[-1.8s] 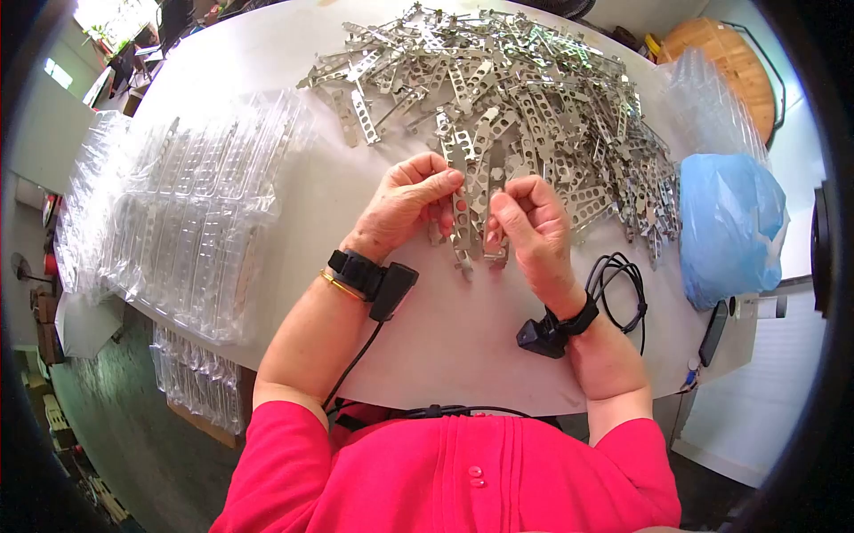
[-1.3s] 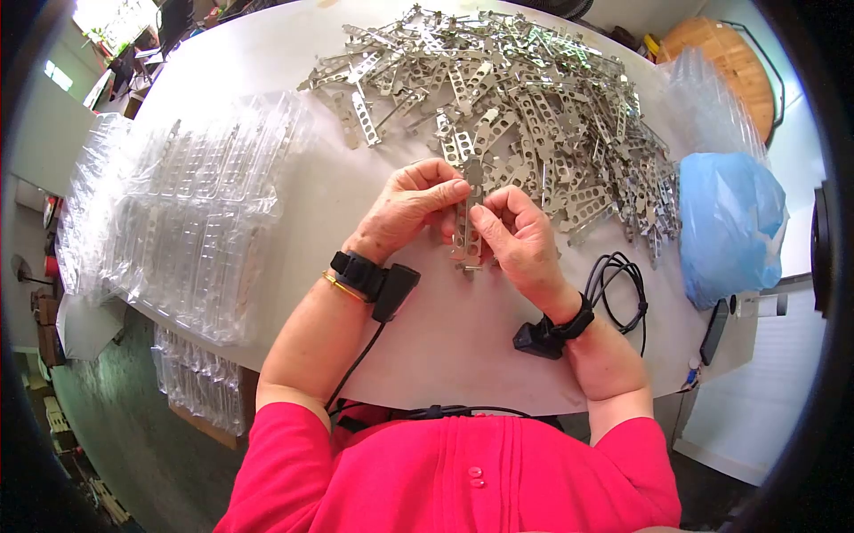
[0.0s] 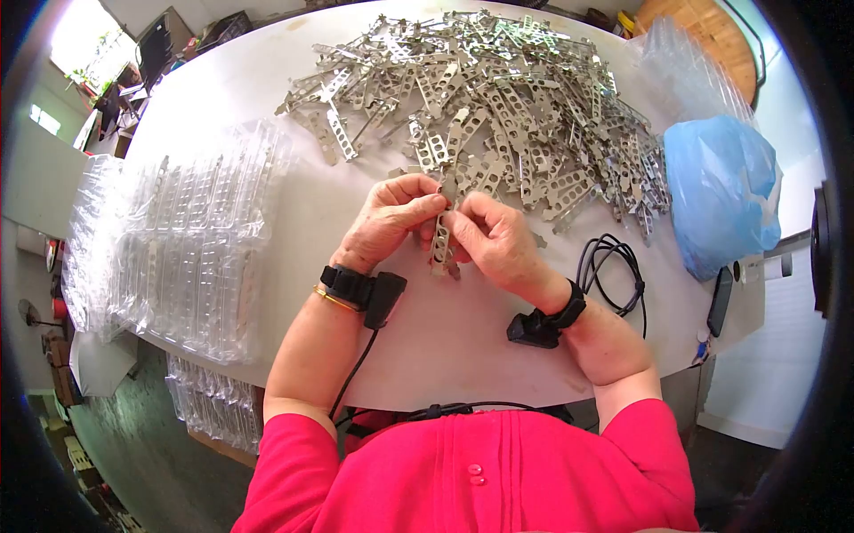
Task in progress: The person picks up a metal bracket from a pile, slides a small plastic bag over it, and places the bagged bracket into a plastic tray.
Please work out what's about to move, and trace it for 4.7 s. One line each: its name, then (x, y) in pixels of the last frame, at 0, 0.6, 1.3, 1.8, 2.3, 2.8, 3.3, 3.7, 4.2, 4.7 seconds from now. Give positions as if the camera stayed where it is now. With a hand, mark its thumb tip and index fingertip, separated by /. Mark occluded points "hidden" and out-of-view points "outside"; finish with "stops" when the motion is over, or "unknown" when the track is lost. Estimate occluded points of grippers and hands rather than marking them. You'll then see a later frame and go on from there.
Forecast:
perforated metal bracket: (443, 232) (450, 233) (482, 175) (467, 164) (456, 169) (456, 173) (457, 173) (459, 175) stops
left hand: (436, 197)/(441, 194) (447, 205)/(453, 205) (446, 207)/(453, 172) (424, 182)/(426, 154) (420, 178)/(420, 161) (422, 179)/(422, 165) (424, 180)/(419, 154) (426, 182)/(418, 150) (440, 196)/(441, 187) (444, 196)/(450, 192)
right hand: (453, 217)/(462, 228) (470, 197)/(474, 201) (527, 157)/(526, 157) (508, 167)/(512, 155) (493, 176)/(498, 164) (486, 182)/(491, 169) (486, 183)/(492, 175) (487, 180)/(493, 172) (483, 187)/(489, 179) (478, 182)/(487, 172)

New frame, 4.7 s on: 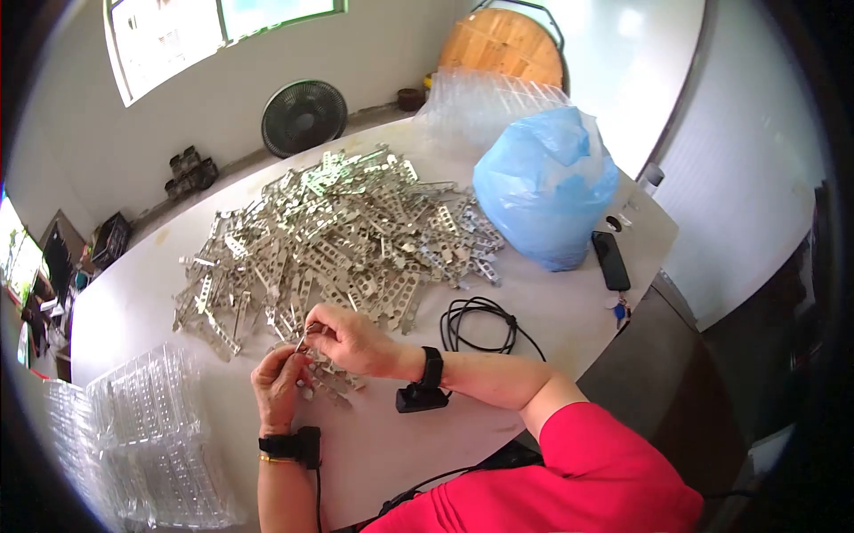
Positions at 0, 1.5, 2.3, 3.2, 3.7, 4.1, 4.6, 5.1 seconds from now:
small clear plastic bag: hidden hidden hidden (569, 167) (572, 168) (574, 170) (616, 135) (416, 156)
left hand: (299, 356)/(303, 351) (292, 355)/(297, 349) (293, 356)/(298, 350) (293, 356)/(298, 350) (294, 356)/(297, 350) (293, 355)/(297, 350) (292, 356)/(298, 351) (281, 355)/(291, 347)
right hand: (311, 338)/(314, 328) (570, 155)/(568, 142) (574, 153)/(585, 152) (566, 161)/(566, 167) (574, 161)/(571, 167) (572, 162)/(572, 166) (601, 140)/(602, 143) (417, 165)/(426, 170)

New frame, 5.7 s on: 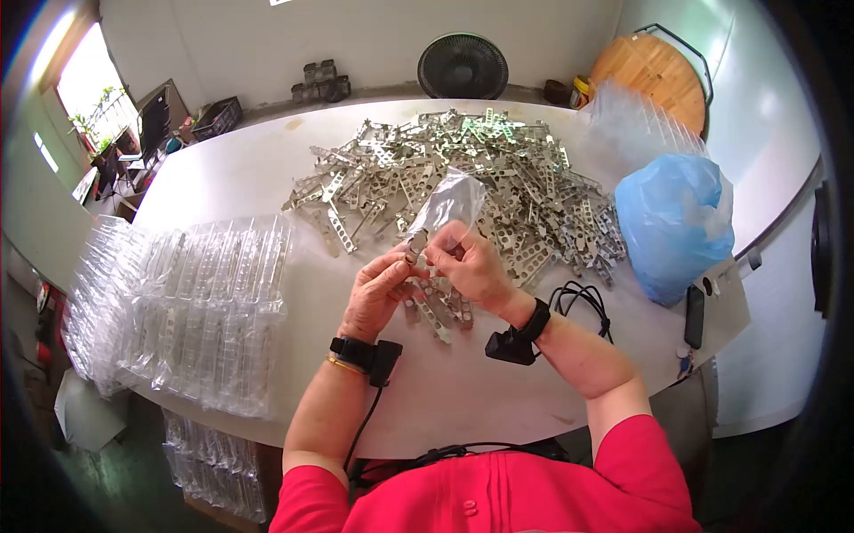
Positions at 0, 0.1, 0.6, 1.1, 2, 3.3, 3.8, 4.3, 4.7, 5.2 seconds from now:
perforated metal bracket: (410, 255) (406, 252) (418, 257) (413, 253) (429, 267) (409, 259) stops
small clear plastic bag: (448, 207) (442, 211) (450, 218) (454, 212) (467, 224) (473, 189) (457, 200) (478, 194) (480, 188) (458, 202)
right hand: (432, 251)/(434, 249) (427, 255)/(429, 252) (483, 188)/(472, 192) (477, 200)/(472, 199) (496, 189)/(497, 193) (461, 213)/(460, 223) (447, 228)/(444, 236) (478, 204)/(470, 213) (480, 201)/(473, 211) (451, 222)/(451, 225)

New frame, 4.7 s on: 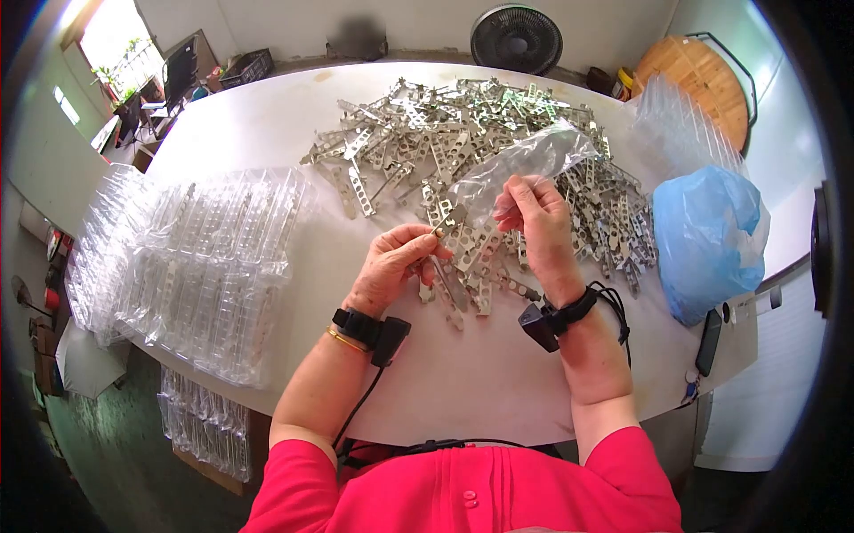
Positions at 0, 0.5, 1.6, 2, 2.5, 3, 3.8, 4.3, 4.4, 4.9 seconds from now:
perforated metal bracket: (439, 231) (436, 231) (445, 246) (441, 238) (448, 241) (463, 252) (471, 250) (462, 236) stops
small clear plastic bag: (520, 165) (495, 177) (488, 240) (482, 202) (496, 218) (500, 240) (494, 249) (477, 229) (478, 230) (475, 223)
left hand: (428, 237)/(435, 235) (431, 236)/(434, 234) (437, 251)/(451, 228) (424, 234)/(429, 234) (433, 242)/(434, 241) (443, 256)/(444, 259) (453, 263)/(466, 241) (439, 247)/(447, 238) stops
right hand: (518, 180)/(509, 189) (484, 198)/(483, 201) (457, 249)/(452, 221) (465, 246)/(458, 226) (467, 236)/(459, 238) (461, 253)/(458, 251) (464, 267)/(447, 245) (474, 239)/(462, 228) stops

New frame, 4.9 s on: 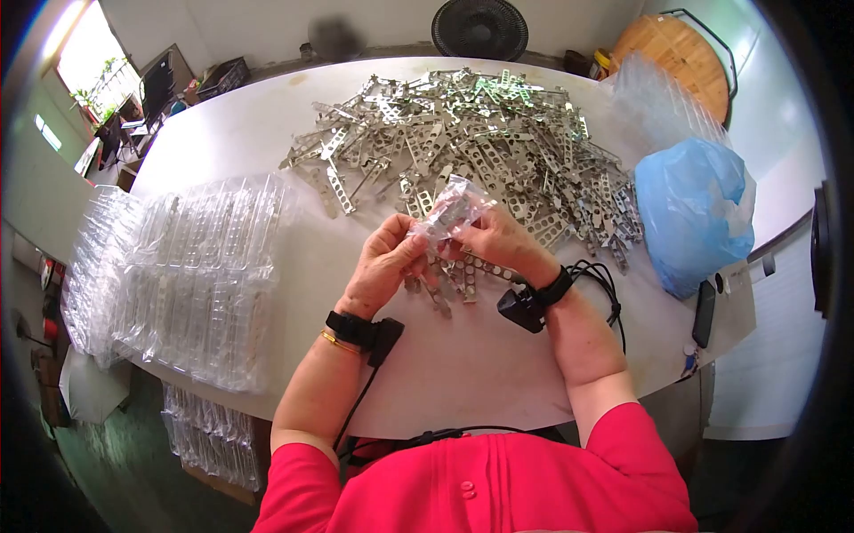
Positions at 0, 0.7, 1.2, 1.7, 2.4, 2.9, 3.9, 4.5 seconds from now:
small clear plastic bag: (452, 212) (444, 213) (443, 220) (443, 213) (429, 209) (430, 211) (437, 209) (440, 211)
left hand: (422, 235)/(423, 232) (414, 235)/(418, 231) (425, 240)/(428, 236) (420, 235)/(426, 224) (417, 231)/(421, 214) (415, 232)/(420, 220) (398, 221)/(409, 216) (399, 226)/(404, 217)
right hand: (452, 227)/(440, 219) (441, 227)/(432, 224) (446, 231)/(435, 221) (452, 220)/(436, 211) (443, 211)/(439, 205) (447, 203)/(447, 199) (464, 189)/(465, 195) (472, 183)/(472, 190)

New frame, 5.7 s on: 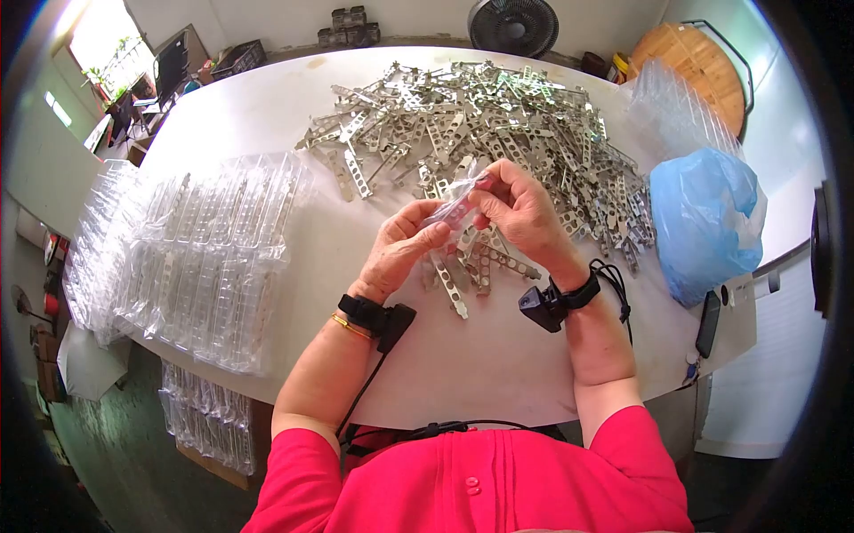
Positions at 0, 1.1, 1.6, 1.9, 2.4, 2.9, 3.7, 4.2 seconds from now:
perforated metal bracket: (455, 205) (456, 200) (460, 196) (465, 193) (471, 188) (473, 178) (495, 186) (502, 185)
small clear plastic bag: (458, 204) (456, 196) (460, 195) (465, 192) (471, 189) (474, 181) (479, 197) (497, 201)
left hand: (443, 225)/(449, 207) (434, 217)/(440, 220) (441, 220)/(445, 208) (439, 218)/(446, 199) (427, 211)/(432, 204) (416, 206)/(417, 205) (424, 193)/(423, 193) (486, 206)/(484, 197)
right hand: (474, 193)/(477, 192) (471, 198)/(471, 189) (484, 180)/(485, 179) (493, 173)/(493, 173) (506, 166)/(506, 168) (518, 156)/(520, 157) (520, 170)/(528, 161) (528, 175)/(534, 168)

